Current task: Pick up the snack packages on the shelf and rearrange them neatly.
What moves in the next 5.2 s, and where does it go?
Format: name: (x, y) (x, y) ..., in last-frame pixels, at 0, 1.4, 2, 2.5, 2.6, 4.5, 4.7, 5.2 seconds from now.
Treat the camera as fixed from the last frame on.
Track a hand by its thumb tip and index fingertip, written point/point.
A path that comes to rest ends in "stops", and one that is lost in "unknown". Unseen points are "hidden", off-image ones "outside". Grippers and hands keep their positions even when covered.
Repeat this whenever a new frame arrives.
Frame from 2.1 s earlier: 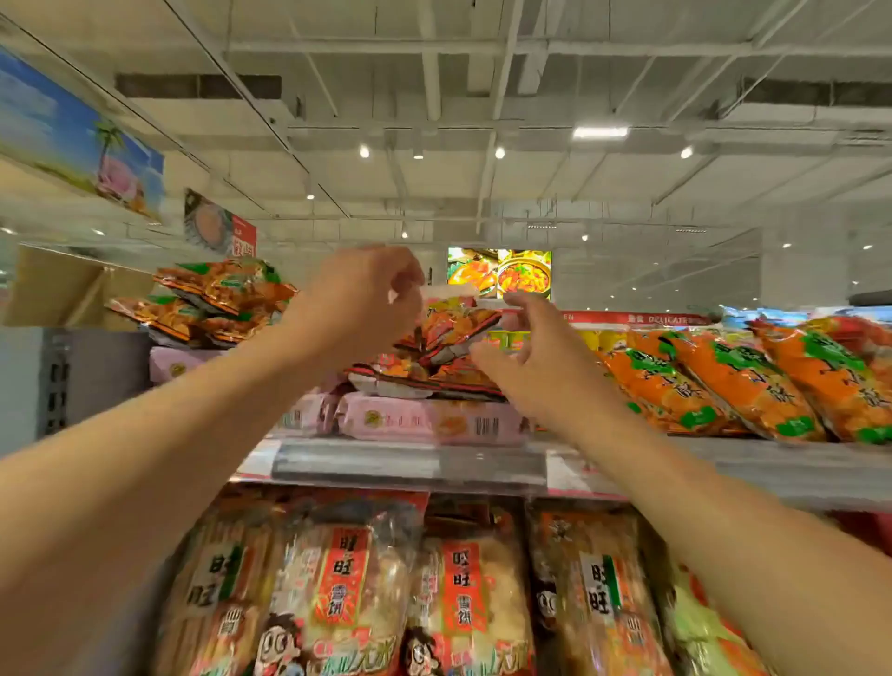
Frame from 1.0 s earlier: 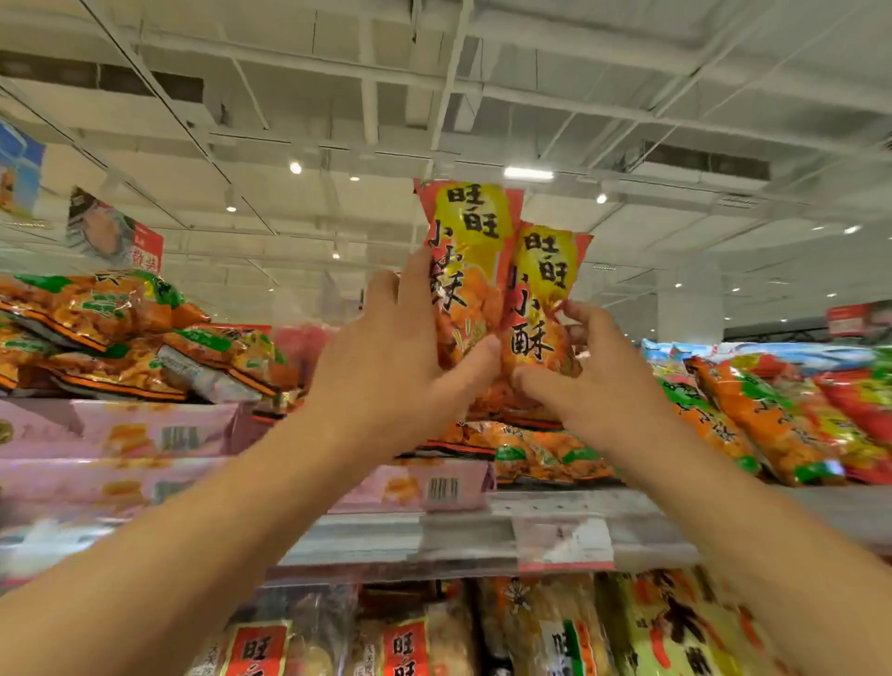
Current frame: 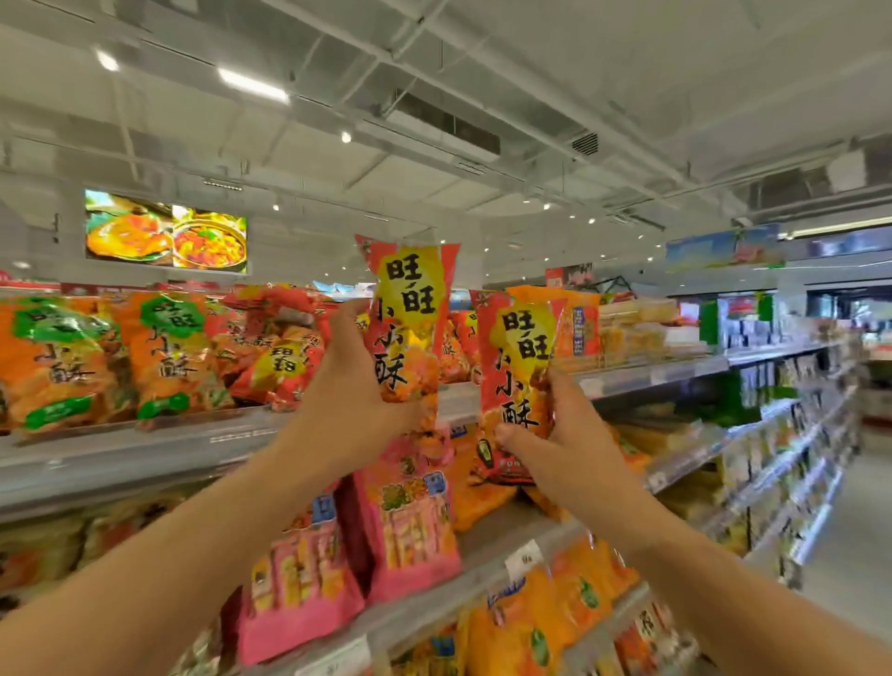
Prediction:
red and yellow snack bag: (407, 334) (427, 351) (424, 339) stops
red and yellow snack bag: (516, 383) (464, 337) stops
left hand: (435, 401)/(381, 302) (447, 373)/(414, 314) (410, 369)/(385, 364) outside unknown
right hand: (494, 417)/(510, 371) (468, 345)/(467, 344) (445, 379)/(428, 341) outside outside outside outside outside/(31, 314)

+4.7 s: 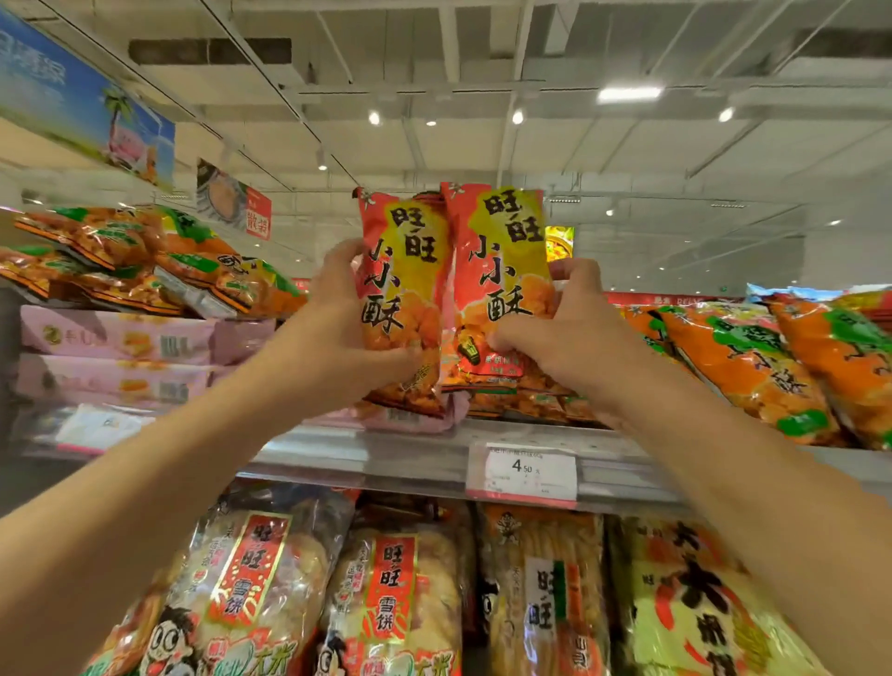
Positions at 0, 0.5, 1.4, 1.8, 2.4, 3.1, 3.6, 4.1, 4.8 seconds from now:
red and yellow snack bag: (403, 293) outside outside outside outside hidden hidden hidden hidden
red and yellow snack bag: (496, 286) outside outside outside outside hidden hidden hidden hidden
left hand: (426, 355)/(386, 241) outside/(887, 313) outside outside outside outside/(554, 674) (212, 530)/(214, 443) (237, 452)/(254, 389) (134, 232)/(78, 188)
right hand: (482, 332)/(535, 270) outside outside outside outside (680, 547)/(634, 421) (499, 504)/(492, 413) (222, 321)/(248, 295) (183, 234)/(243, 268)

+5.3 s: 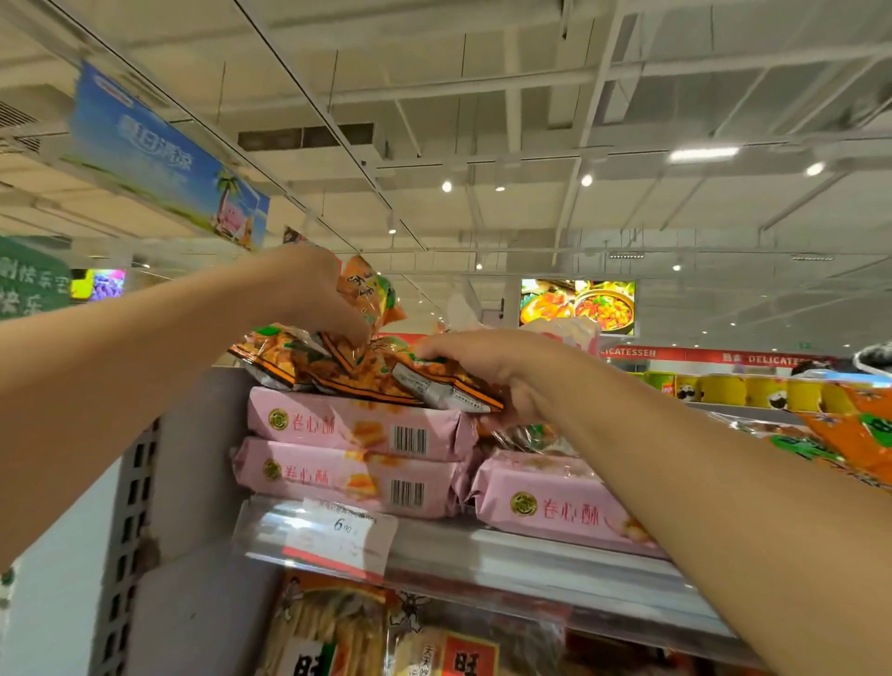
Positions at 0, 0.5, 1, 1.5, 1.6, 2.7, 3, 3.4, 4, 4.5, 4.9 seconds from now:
orange and green snack bag: (362, 300) (462, 245) outside outside outside outside outside outside stops
orange and green snack bag: (446, 379) (540, 329) outside outside outside outside outside outside stops
orange and green snack bag: hidden hidden hidden hidden hidden hidden hidden hidden (297, 364) (285, 366) (278, 367)
left hand: (370, 338)/(319, 314) (486, 315)/(431, 264) outside outside outside outside outside outside (370, 524)/(368, 444) (304, 334)/(285, 305) (316, 348)/(282, 339)
right hand: (412, 353)/(433, 386) (509, 380)/(542, 327) outside outside outside outside outside outside (523, 523)/(548, 489) (366, 332)/(400, 372) (338, 351)/(378, 374)

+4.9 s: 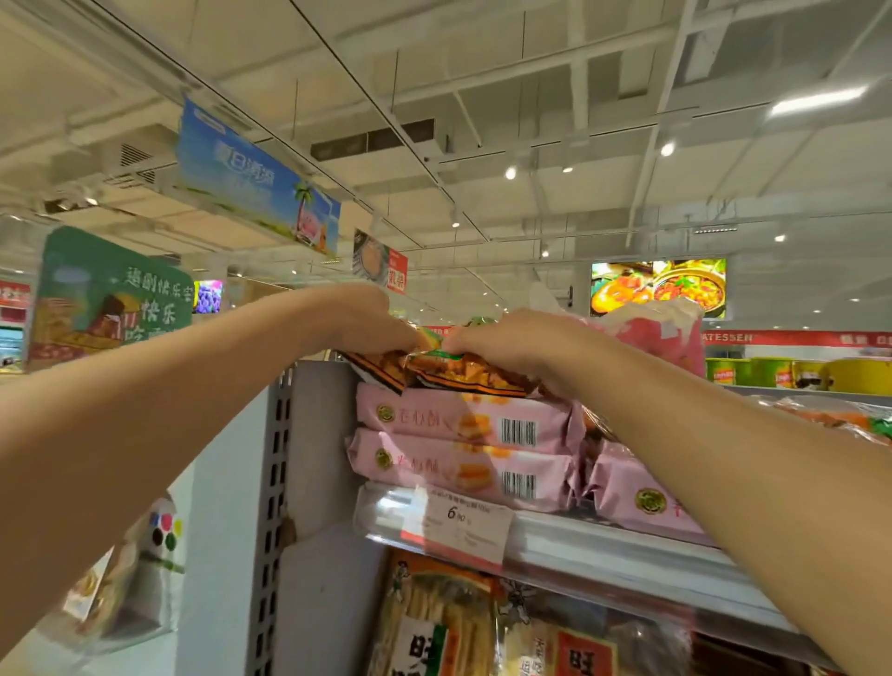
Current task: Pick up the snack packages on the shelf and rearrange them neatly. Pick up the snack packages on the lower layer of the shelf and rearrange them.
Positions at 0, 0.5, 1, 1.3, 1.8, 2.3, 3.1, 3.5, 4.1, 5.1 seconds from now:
orange and green snack bag: (383, 360) (407, 313) (662, 331) outside outside outside outside outside stops
orange and green snack bag: (467, 365) (482, 296) (801, 312) outside outside outside outside outside stops
left hand: (415, 340)/(381, 333) (407, 319)/(388, 293) (689, 378)/(650, 290) outside outside outside outside outside outside outside/(766, 613)
right hand: (439, 342)/(478, 364) (479, 322)/(503, 291) (745, 393)/(836, 339) outside outside outside outside outside outside outside

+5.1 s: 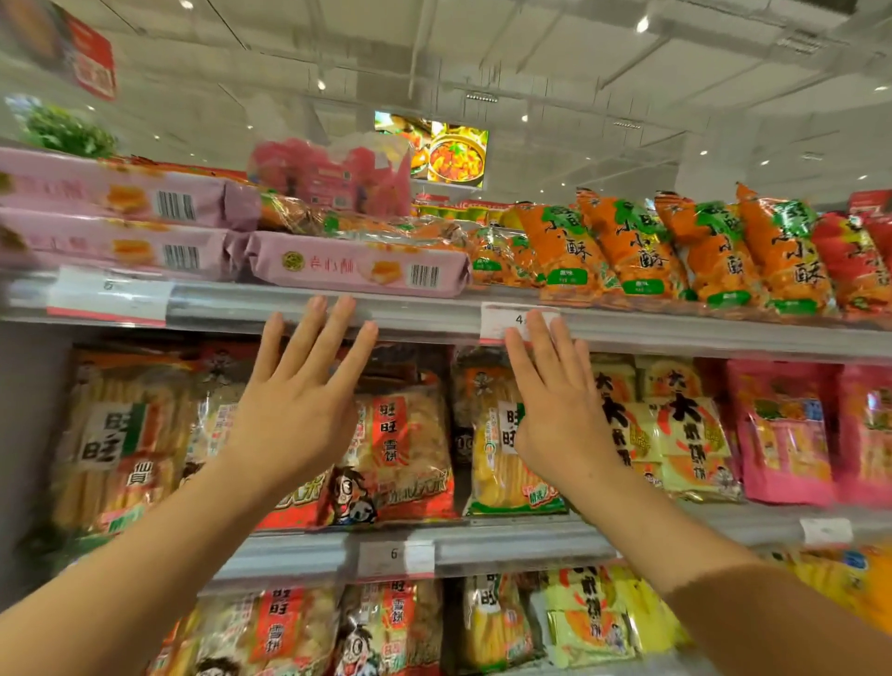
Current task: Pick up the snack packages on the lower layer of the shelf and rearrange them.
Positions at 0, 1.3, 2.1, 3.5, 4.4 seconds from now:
clear and red pack of round snow rice crackers: (251, 453) (232, 413) (232, 435) (504, 429) (490, 441)
clear and green pack of long senbei crackers: (505, 439) (423, 413) (311, 453) (290, 438) hidden
left hand: (348, 390)/(360, 324) (271, 475)/(134, 406) (168, 534)/(89, 405) (516, 464)/(473, 415) (693, 557)/(697, 481)
right hand: (536, 412)/(518, 325) (429, 460)/(450, 449) (298, 473)/(323, 444) (560, 439)/(567, 421) (757, 539)/(731, 494)

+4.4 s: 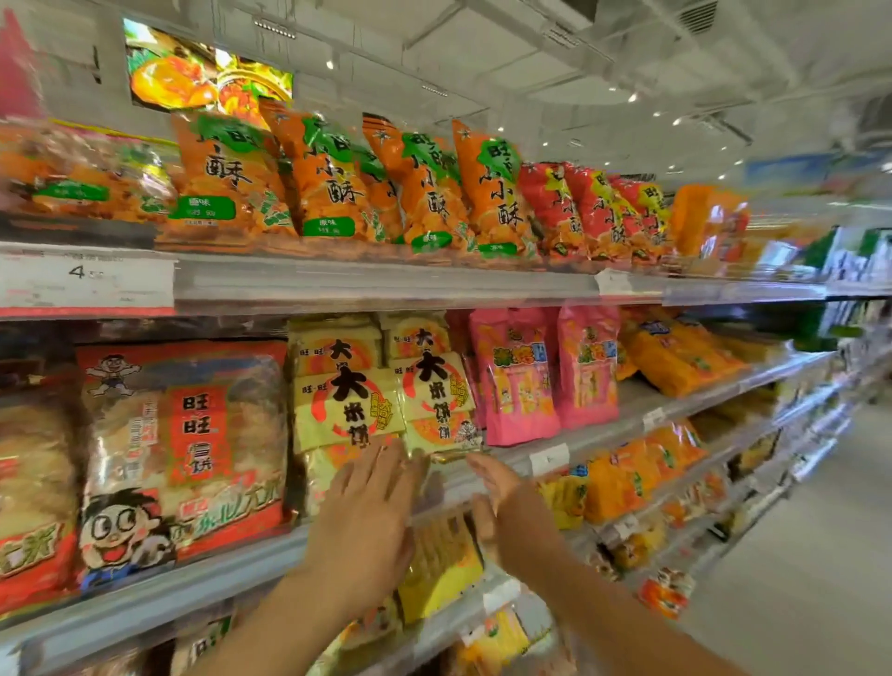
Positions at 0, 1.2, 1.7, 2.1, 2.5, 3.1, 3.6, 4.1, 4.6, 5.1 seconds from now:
yellow cartoon pack of snack sticks: (439, 565) (439, 565) (439, 565) (439, 565) (439, 565) (454, 549) (403, 590) (348, 627) (464, 560) (528, 515)
pale green pack of big rice crackers: (518, 518) (518, 518) (518, 518) (518, 518) (518, 518) (500, 526) (449, 538) (395, 554) (287, 629) (287, 629)
left hand: (414, 534)/(419, 449) (458, 556)/(458, 477) (455, 591)/(456, 509) (490, 598)/(462, 535) (461, 575)/(411, 567) (464, 570)/(429, 573) (426, 632)/(378, 620) outside (472, 596)/(425, 575) (536, 535)/(509, 529)
right hand: (478, 494)/(455, 454) (554, 509)/(548, 448) (593, 527)/(585, 463) (591, 526)/(575, 468) (542, 534)/(541, 509) (524, 530)/(536, 524) (490, 540)/(501, 533) (444, 556)/(461, 555) (514, 549)/(501, 535) (554, 527)/(557, 514)

